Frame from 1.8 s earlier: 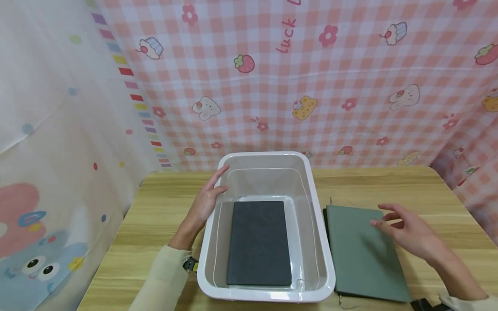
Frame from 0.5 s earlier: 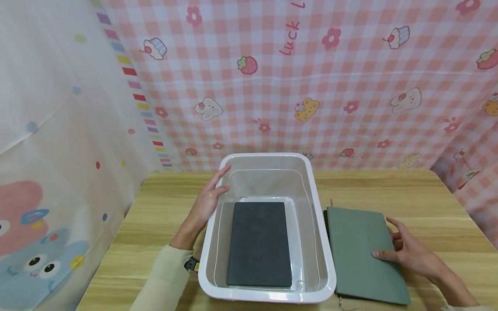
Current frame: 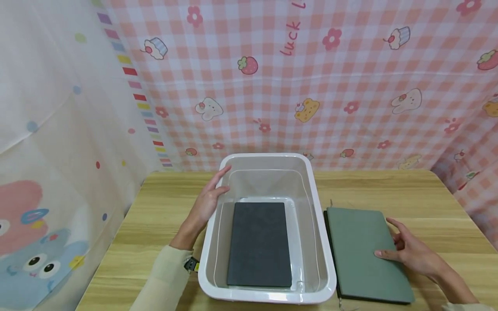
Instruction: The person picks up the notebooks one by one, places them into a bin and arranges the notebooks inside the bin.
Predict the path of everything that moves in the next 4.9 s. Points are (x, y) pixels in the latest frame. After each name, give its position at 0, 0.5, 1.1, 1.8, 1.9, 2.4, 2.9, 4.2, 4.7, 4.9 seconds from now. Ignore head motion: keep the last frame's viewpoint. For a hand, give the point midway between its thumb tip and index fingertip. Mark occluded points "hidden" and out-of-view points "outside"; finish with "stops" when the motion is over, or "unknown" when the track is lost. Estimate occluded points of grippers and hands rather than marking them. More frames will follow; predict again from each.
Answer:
green notebook: (366, 254) (368, 253) (369, 252) (370, 252) (371, 252) (372, 250) (373, 249) (372, 246) stops
right hand: (375, 230) (376, 230) (377, 229) (378, 228) (378, 227) (378, 224) (372, 223) (371, 219) stops

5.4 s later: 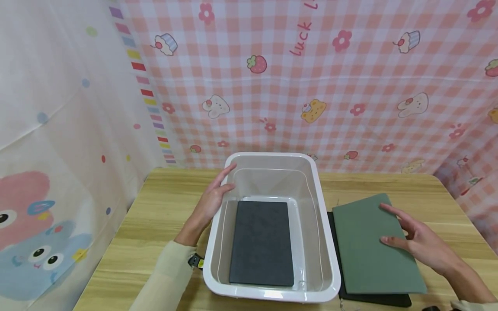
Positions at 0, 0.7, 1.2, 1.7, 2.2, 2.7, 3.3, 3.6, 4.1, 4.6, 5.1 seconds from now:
green notebook: (373, 245) (379, 239) (391, 227) (401, 217) (402, 210) (403, 205) (399, 198) (397, 194) (381, 190) (365, 187) (348, 184)
right hand: (373, 216) (378, 209) (392, 196) (405, 187) (406, 179) (407, 174) (405, 166) (404, 163) (386, 158) (367, 153) (352, 151)

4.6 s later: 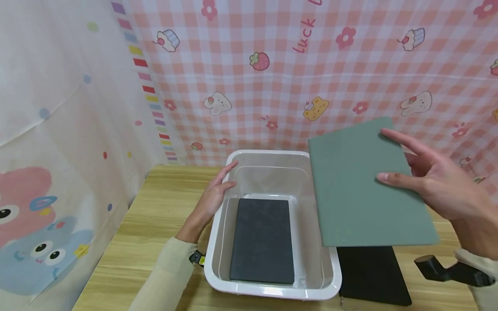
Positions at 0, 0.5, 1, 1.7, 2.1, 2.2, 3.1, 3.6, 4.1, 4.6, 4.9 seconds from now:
green notebook: (367, 186) (350, 183) (333, 181) (313, 177) (303, 177) (299, 177) (284, 186) (276, 189) (270, 193) (266, 198) (263, 200)
right hand: (370, 152) (355, 149) (336, 147) (316, 142) (305, 144) (302, 145) (285, 153) (278, 157) (273, 161) (269, 165) (266, 168)

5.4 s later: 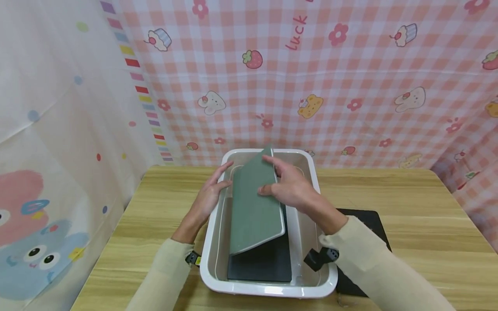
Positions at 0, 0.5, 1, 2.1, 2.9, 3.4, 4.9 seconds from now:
green notebook: (255, 202) (254, 206) (253, 210) (254, 214) (252, 220) (251, 222) (249, 227)
right hand: (259, 171) (257, 176) (256, 178) (256, 183) (254, 189) (252, 192) (251, 200)

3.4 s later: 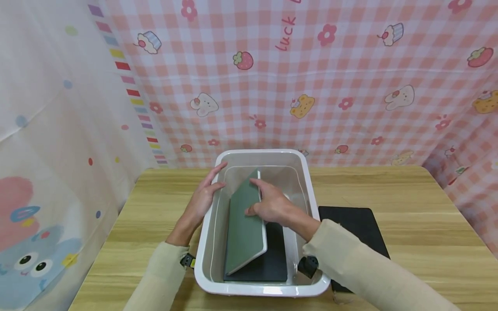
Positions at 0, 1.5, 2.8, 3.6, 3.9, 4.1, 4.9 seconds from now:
green notebook: (245, 223) (243, 228) (249, 231) (252, 232) stops
right hand: (246, 192) (245, 201) (252, 205) (253, 206) stops

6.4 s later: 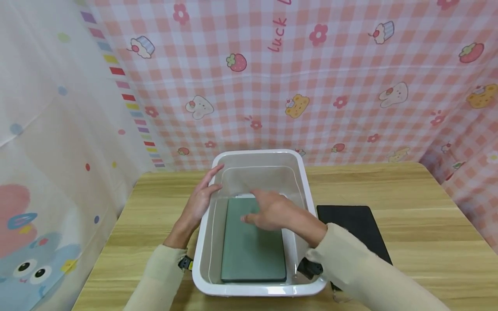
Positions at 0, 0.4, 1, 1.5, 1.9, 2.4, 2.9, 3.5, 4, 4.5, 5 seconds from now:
black notebook: (358, 225) (358, 225) (358, 225) (358, 225) (358, 225) (358, 225) (358, 225) (358, 225) (358, 225) (349, 245) (349, 245)
right hand: (245, 201) (245, 191) (283, 177) (325, 185) (345, 194) (363, 211) (362, 218) (359, 221) stops

